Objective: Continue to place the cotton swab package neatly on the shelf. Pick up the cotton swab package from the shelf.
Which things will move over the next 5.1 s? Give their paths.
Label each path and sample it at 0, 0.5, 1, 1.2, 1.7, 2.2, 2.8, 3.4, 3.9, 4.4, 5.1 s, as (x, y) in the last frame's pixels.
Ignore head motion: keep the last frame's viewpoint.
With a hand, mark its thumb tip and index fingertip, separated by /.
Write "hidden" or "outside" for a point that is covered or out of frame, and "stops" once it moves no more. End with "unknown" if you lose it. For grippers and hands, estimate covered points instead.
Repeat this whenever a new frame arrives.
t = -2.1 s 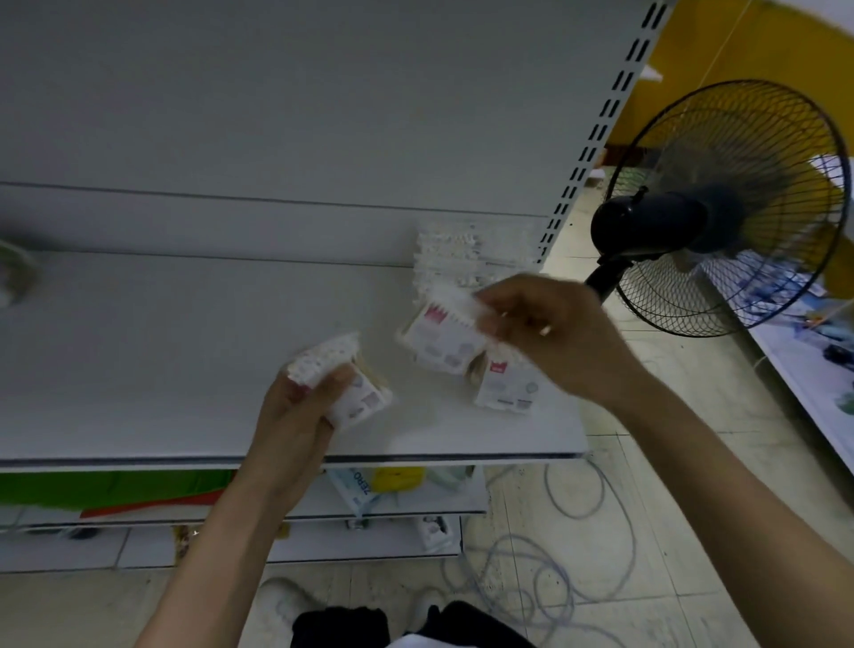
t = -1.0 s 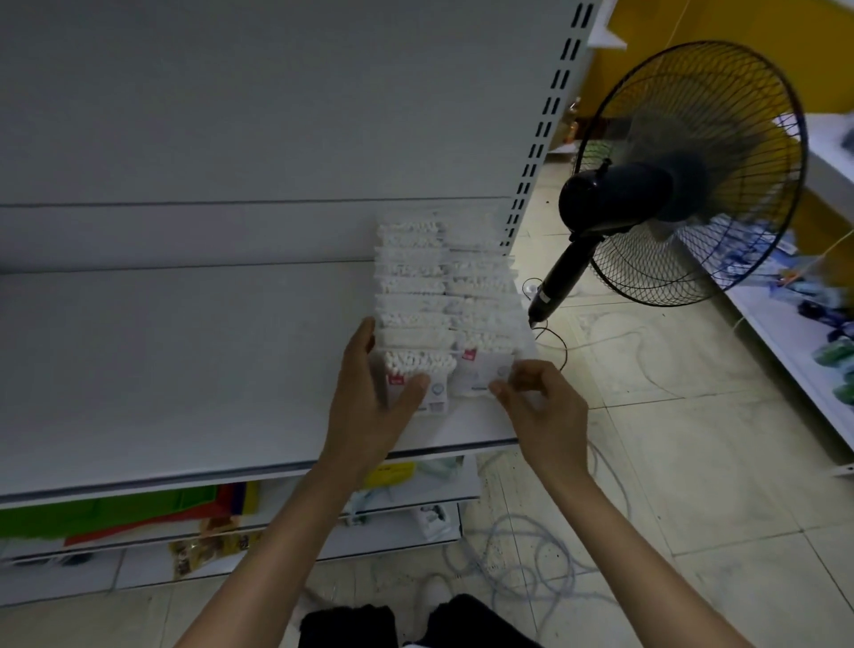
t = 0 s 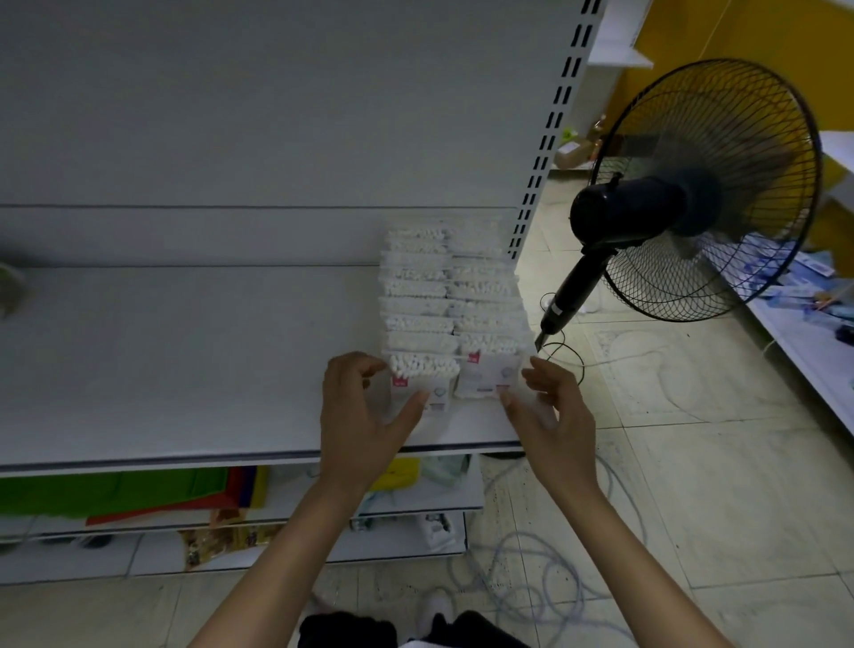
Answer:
left hand: (421, 393)/(385, 363) (383, 402)/(316, 337) outside outside unknown
right hand: (503, 394)/(527, 360) (412, 426)/(424, 379) outside outside outside outside outside outside outside outside outside

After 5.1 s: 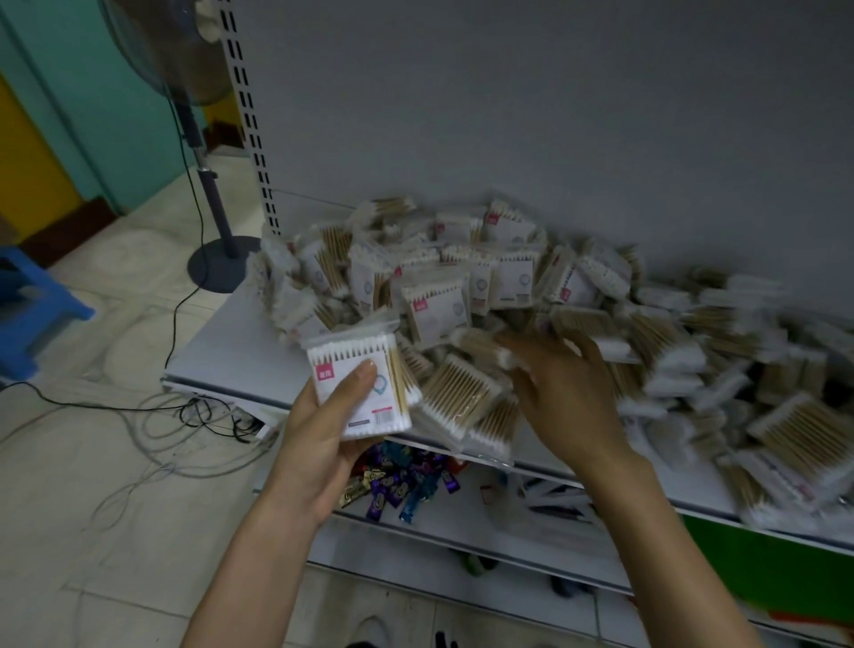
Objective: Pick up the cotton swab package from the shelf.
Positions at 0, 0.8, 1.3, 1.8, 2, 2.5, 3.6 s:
bunch of cotton swab packages: (360, 381) (337, 434) (347, 414) (353, 408) (359, 428) (351, 407) (349, 396)
left hand: (380, 384)/(381, 353) (328, 446)/(358, 400) (316, 439)/(367, 377) (322, 404)/(385, 373) (348, 405)/(406, 385) (351, 383)/(390, 357) (332, 382)/(391, 357)
right hand: (521, 375)/(497, 337) (500, 402)/(463, 360) (500, 360)/(487, 359) (400, 355)/(401, 302) (338, 424)/(335, 364) (319, 348)/(337, 335) (388, 307)/(388, 334)

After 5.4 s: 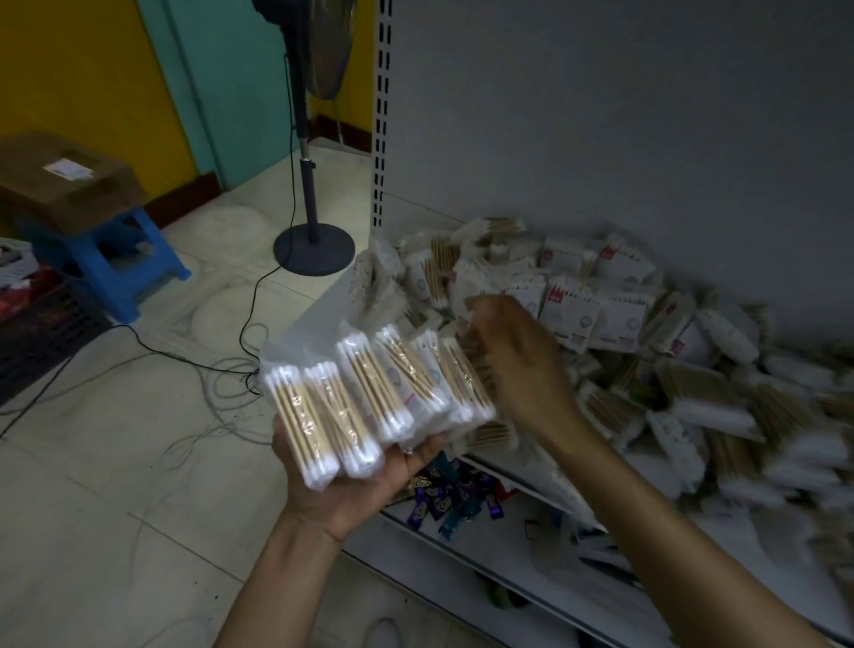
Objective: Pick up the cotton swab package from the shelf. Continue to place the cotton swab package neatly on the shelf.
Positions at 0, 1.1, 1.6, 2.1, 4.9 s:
bunch of cotton swab packages: (374, 398) hidden hidden outside outside
right hand: (479, 302)/(463, 310) (824, 500)/(830, 491) unknown

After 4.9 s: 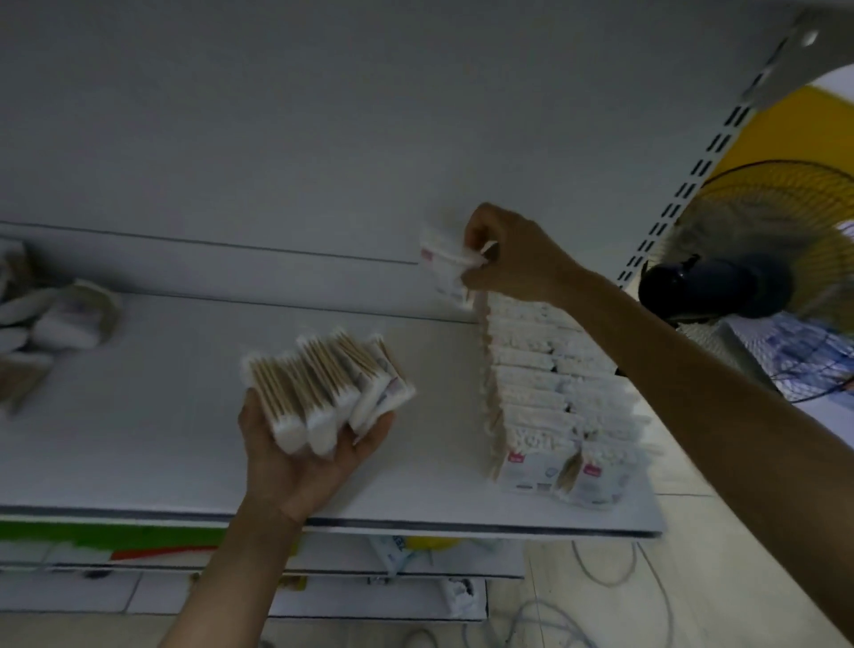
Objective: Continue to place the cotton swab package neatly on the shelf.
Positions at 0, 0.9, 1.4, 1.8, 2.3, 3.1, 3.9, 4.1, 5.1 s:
bunch of cotton swab packages: (324, 387) (334, 395) (336, 397) (340, 396) (339, 396) (335, 396) (336, 406) (337, 404) (352, 413)
cotton swab package: (451, 266) (456, 286) stops
left hand: (278, 376)/(340, 356) (312, 387)/(375, 373) (320, 388)/(370, 371) (326, 392)/(366, 377) (300, 392)/(346, 366) (313, 392)/(349, 364) (332, 410)/(368, 381) (328, 415)/(358, 380) (352, 388)/(362, 372)
right hand: (463, 282)/(470, 251) (381, 328)/(378, 302) (449, 298)/(450, 279) (465, 299)/(467, 286) (389, 347)/(381, 352) (478, 319)/(484, 311) (453, 329)/(451, 311) (455, 325)/(456, 305) (462, 340)/(469, 333)

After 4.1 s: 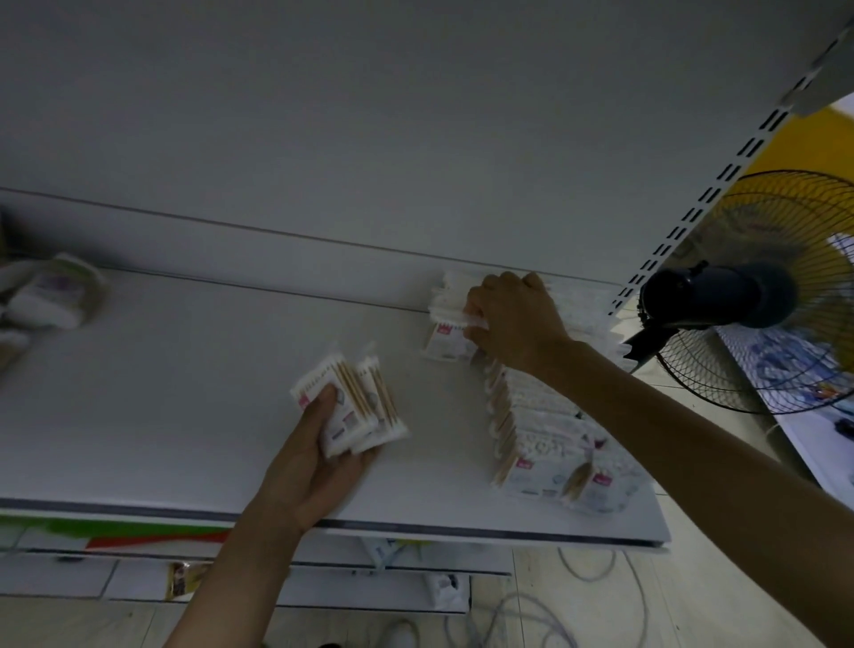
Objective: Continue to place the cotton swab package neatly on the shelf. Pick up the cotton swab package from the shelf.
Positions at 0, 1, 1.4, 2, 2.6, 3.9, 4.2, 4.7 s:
bunch of cotton swab packages: (350, 405) (361, 412) (454, 390) (476, 370) (480, 375) hidden hidden hidden
left hand: (336, 415)/(364, 376) (360, 385)/(366, 366) (444, 397)/(427, 387) (489, 380)/(459, 327) (480, 370)/(418, 300) unknown
right hand: (464, 322)/(466, 301) (472, 337)/(479, 331) (521, 341)/(527, 351) (527, 408)/(540, 382) (517, 396)/(535, 355) outside outside outside

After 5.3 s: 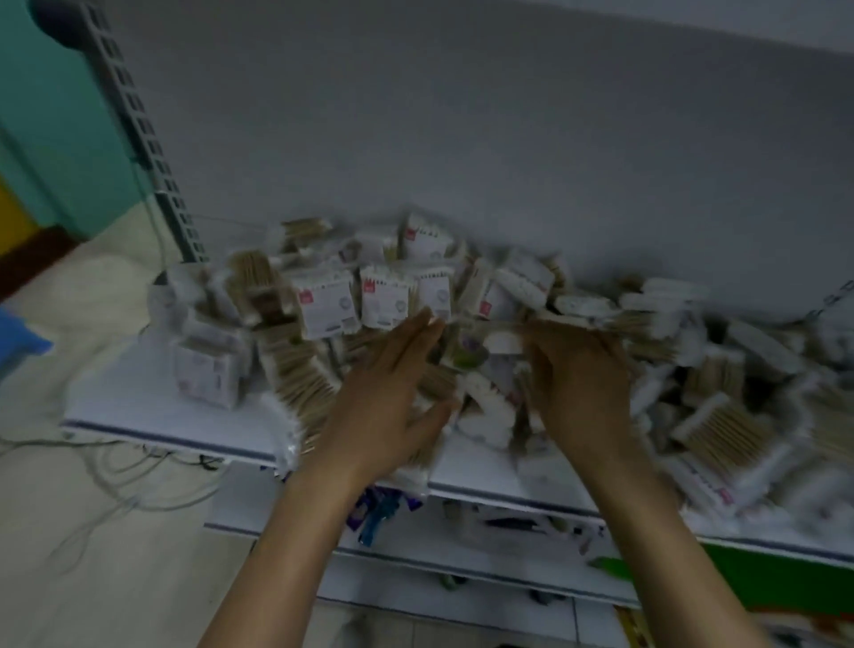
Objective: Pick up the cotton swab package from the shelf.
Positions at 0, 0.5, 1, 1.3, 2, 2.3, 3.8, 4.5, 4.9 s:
bunch of cotton swab packages: hidden (415, 343) (357, 300) (386, 303) (186, 324) (173, 348) (216, 345) (183, 357) (290, 369)
cotton swab package: (526, 278) (517, 275) (491, 273) (523, 273) stops
left hand: (465, 398)/(444, 313) (435, 351)/(441, 323) (374, 307)/(370, 284) (406, 321)/(387, 266) (208, 326)/(212, 301) (191, 352)/(198, 328) (214, 327)/(235, 314) (176, 382)/(233, 342) (297, 392)/(329, 346)
right hand: (543, 349)/(523, 342) (505, 259)/(501, 243) (498, 258)/(501, 241) (409, 295)/(407, 302) (332, 261)/(328, 258) (287, 254)/(280, 211) (250, 343)/(240, 328) (329, 273)/(326, 246) (354, 277)/(327, 297)

